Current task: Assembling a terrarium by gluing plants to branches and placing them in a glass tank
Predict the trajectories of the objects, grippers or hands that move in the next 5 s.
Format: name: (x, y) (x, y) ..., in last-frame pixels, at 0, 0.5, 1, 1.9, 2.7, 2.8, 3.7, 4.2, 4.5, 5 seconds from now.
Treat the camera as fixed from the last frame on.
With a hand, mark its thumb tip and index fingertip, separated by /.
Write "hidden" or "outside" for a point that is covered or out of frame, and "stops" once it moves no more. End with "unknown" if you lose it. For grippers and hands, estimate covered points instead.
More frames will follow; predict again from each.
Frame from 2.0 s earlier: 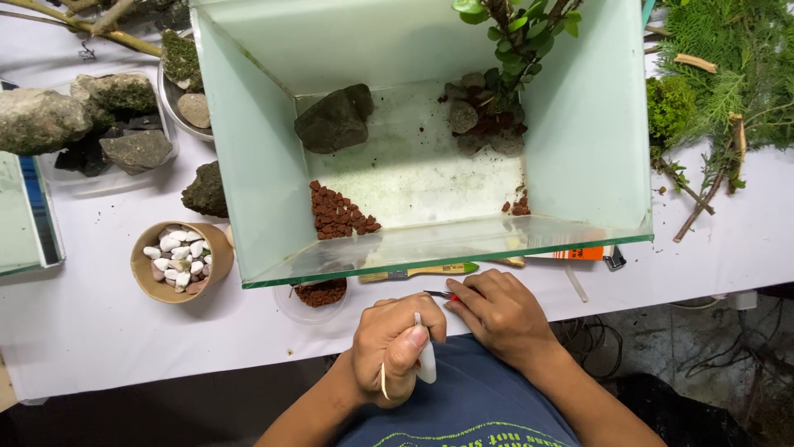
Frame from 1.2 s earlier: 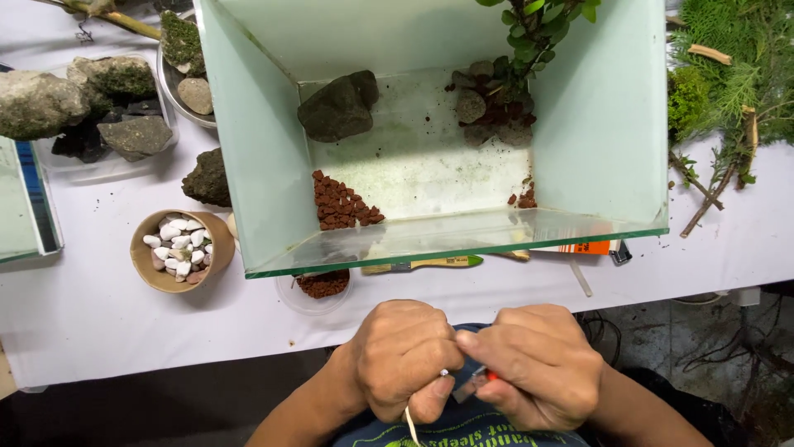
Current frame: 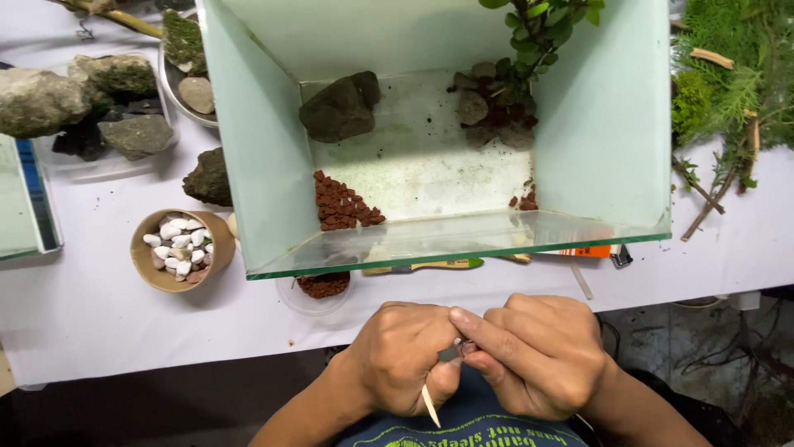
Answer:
red utility knife: (469, 349) (488, 308) (451, 278) (476, 288) stops
small white glue bottle: (457, 343) (454, 344) (466, 356) (593, 287) (708, 37) (678, 19) (533, 63) (520, 48) stops
thin pale wooden stick: (431, 406) (432, 404) (432, 440) (368, 398) (518, 110) (505, 111) (466, 130) (476, 129) (471, 129) (467, 133)
forked branch with round green leaves: (533, 37) (533, 37) (533, 37) (533, 37) (533, 37) (533, 37) outside outside stops
left hand: (454, 353)/(446, 354) (456, 346)/(459, 352) (454, 353)/(474, 345) (340, 299)/(425, 185) (477, 122)/(475, 121) (460, 129)/(470, 129) (474, 134)/(478, 127) (492, 123)/(494, 116) (490, 118)/(483, 112) (490, 118)/(489, 108)
right hand: (473, 357)/(455, 311) (487, 310)/(482, 288) (453, 288)/(449, 264) (589, 313)/(601, 264) (688, 72)/(739, 18) (652, 55)/(684, 2) (530, 89)/(517, 79) (509, 94)/(513, 74) (506, 92)/(512, 65) (508, 87)/(507, 59)

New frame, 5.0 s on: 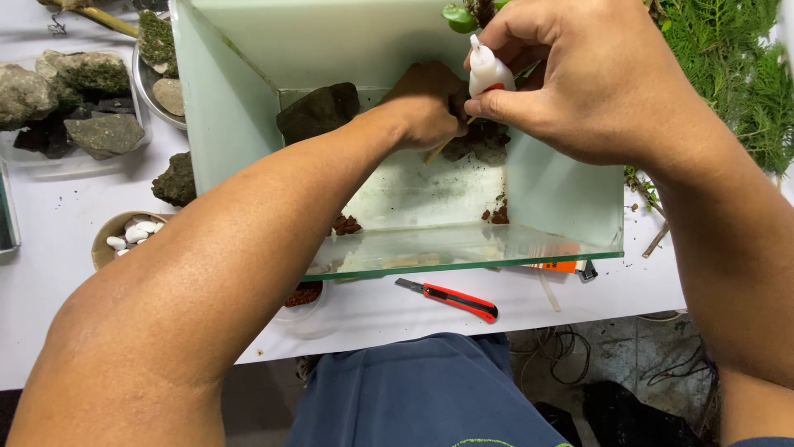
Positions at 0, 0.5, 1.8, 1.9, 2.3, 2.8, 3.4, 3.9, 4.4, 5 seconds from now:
small white glue bottle: (489, 72) (488, 71) (488, 71) (488, 69) (490, 69) (490, 67) (492, 67) (492, 59) (472, 89) (466, 105)
thin pale wooden stick: (444, 145) (443, 144) (457, 128) (459, 126) (460, 126) (463, 125) (465, 124) stops
forked branch with round green leaves: (473, 16) (471, 18) (476, 19) (476, 18) (477, 17) (478, 17) (477, 18) (472, 12) (487, 14) (501, 29)
left hand: (467, 132)/(467, 122) (463, 132)/(464, 112) (455, 121)/(455, 124) (461, 119)/(454, 123) (455, 120)/(457, 126) (464, 118)/(459, 124) (464, 121)/(463, 117) (453, 175)/(426, 156) (478, 132)/(465, 121) (486, 136)/(475, 97)
right hand: (480, 104)/(479, 77) (477, 102)/(478, 83) (477, 100)/(485, 85) (474, 100)/(482, 83) (476, 100)/(484, 82) (477, 97)/(482, 78) (478, 96)/(484, 72) (466, 93)/(476, 55) (458, 109)/(463, 76) (447, 135)/(458, 101)

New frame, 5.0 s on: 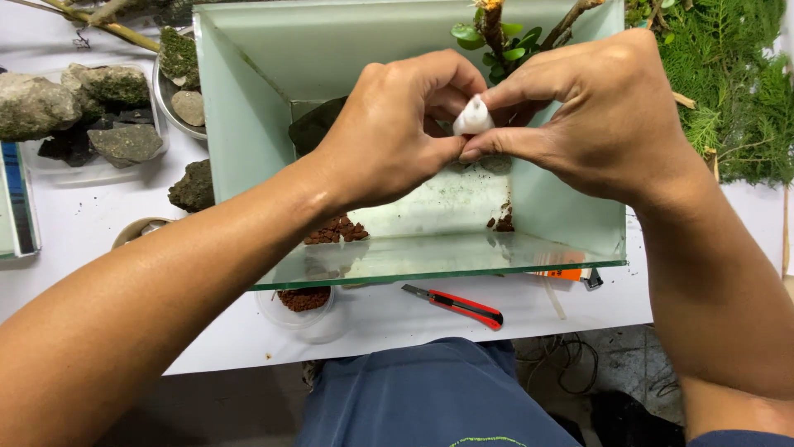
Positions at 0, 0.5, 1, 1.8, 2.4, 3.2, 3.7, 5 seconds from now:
small white glue bottle: (473, 118) (447, 151) hidden hidden hidden hidden hidden hidden
forked branch with round green leaves: (506, 47) (491, 37) (491, 40) (493, 50) (491, 52) (491, 54) (494, 118) (494, 115)
left hand: (491, 147)/(481, 110) (406, 149)/(411, 155) (432, 143)/(424, 145) (446, 140)/(433, 142) (443, 138)/(434, 141) (445, 138)/(439, 140) (456, 141)/(440, 138) (466, 121)/(437, 135)
right hand: (454, 146)/(465, 114) (482, 76)/(492, 65) (479, 80)/(485, 75) (480, 80)/(489, 76) (480, 78)/(489, 74) (483, 77)/(491, 72) (485, 77)/(491, 70) (486, 75)/(496, 66)

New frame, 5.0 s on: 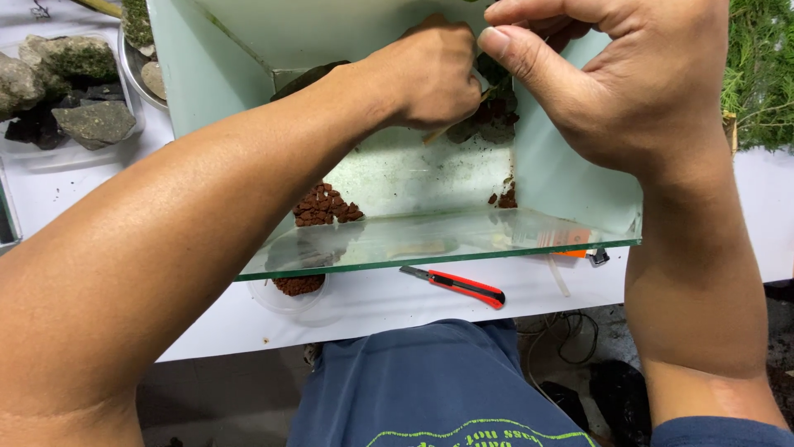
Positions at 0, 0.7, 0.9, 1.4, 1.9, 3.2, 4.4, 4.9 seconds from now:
small white glue bottle: hidden hidden hidden (456, 98) (418, 121) hidden hidden hidden
left hand: (465, 86)/(433, 102) (467, 83)/(436, 93) (463, 86)/(440, 95) (430, 108)/(419, 113) (409, 110)/(419, 103) (488, 112)/(491, 63) (493, 90)/(503, 58) (491, 88)/(495, 67)

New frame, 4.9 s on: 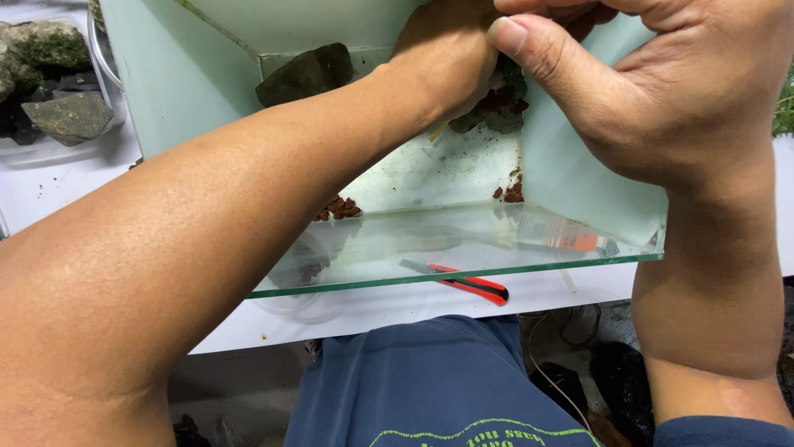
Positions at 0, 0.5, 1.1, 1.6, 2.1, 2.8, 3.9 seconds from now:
forked branch with round green leaves: hidden (511, 75) (507, 75) (517, 60) (531, 23) stops
left hand: (495, 70)/(500, 47) (498, 79)/(500, 45) (454, 95)/(465, 84) (408, 263)/(407, 263) (364, 302)/(352, 298) (329, 305)/(273, 247) (294, 304)/(289, 299)

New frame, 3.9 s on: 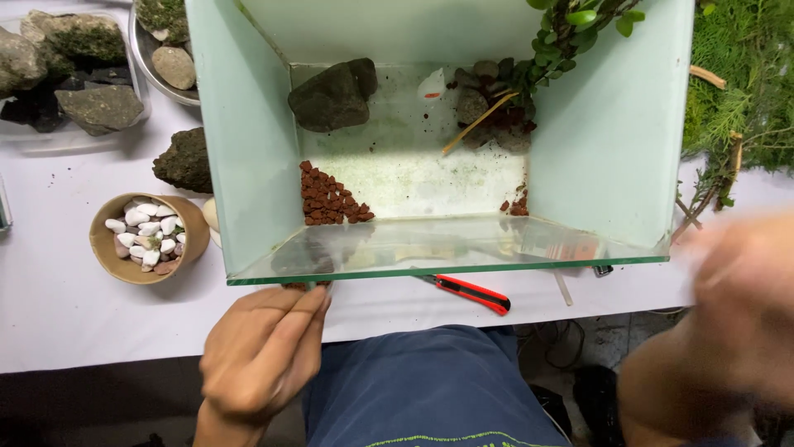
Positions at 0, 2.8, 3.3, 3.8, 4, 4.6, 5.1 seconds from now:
thin pale wooden stick: (478, 120) hidden (440, 128) hidden hidden hidden (426, 62)
forked branch with round green leaves: (561, 45) hidden (633, 57) (676, 72) (696, 62) (714, 8) (590, 84)
metal tweezers: hidden hidden (223, 258) hidden hidden hidden (307, 141)

